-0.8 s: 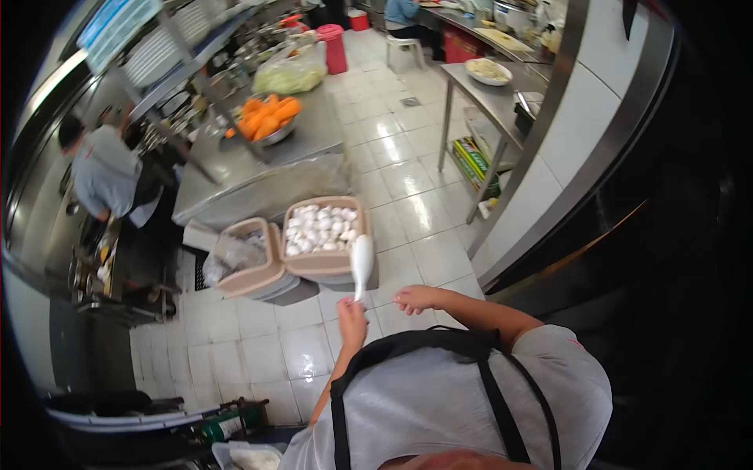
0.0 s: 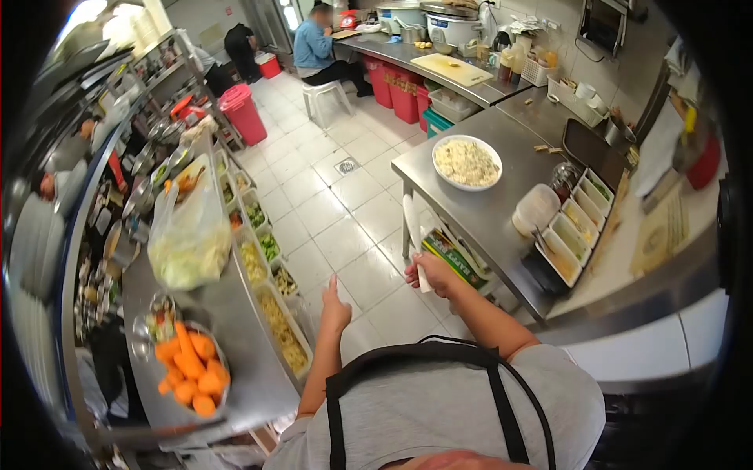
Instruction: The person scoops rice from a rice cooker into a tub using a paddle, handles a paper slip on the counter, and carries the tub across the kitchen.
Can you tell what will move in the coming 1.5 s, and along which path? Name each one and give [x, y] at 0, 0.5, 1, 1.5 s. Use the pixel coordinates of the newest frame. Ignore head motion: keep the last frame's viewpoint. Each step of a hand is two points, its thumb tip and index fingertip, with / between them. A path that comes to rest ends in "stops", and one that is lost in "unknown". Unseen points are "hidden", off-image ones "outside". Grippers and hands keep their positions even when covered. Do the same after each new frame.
white rice paddle: [414, 235] [352, 97] [401, 85] [400, 52]
left hand: [345, 295]/[338, 294] [301, 211]/[292, 205] [293, 126]/[293, 115] [339, 75]/[338, 75]
right hand: [413, 254]/[410, 263] [342, 105]/[341, 112] [389, 89]/[389, 91] [395, 58]/[396, 58]

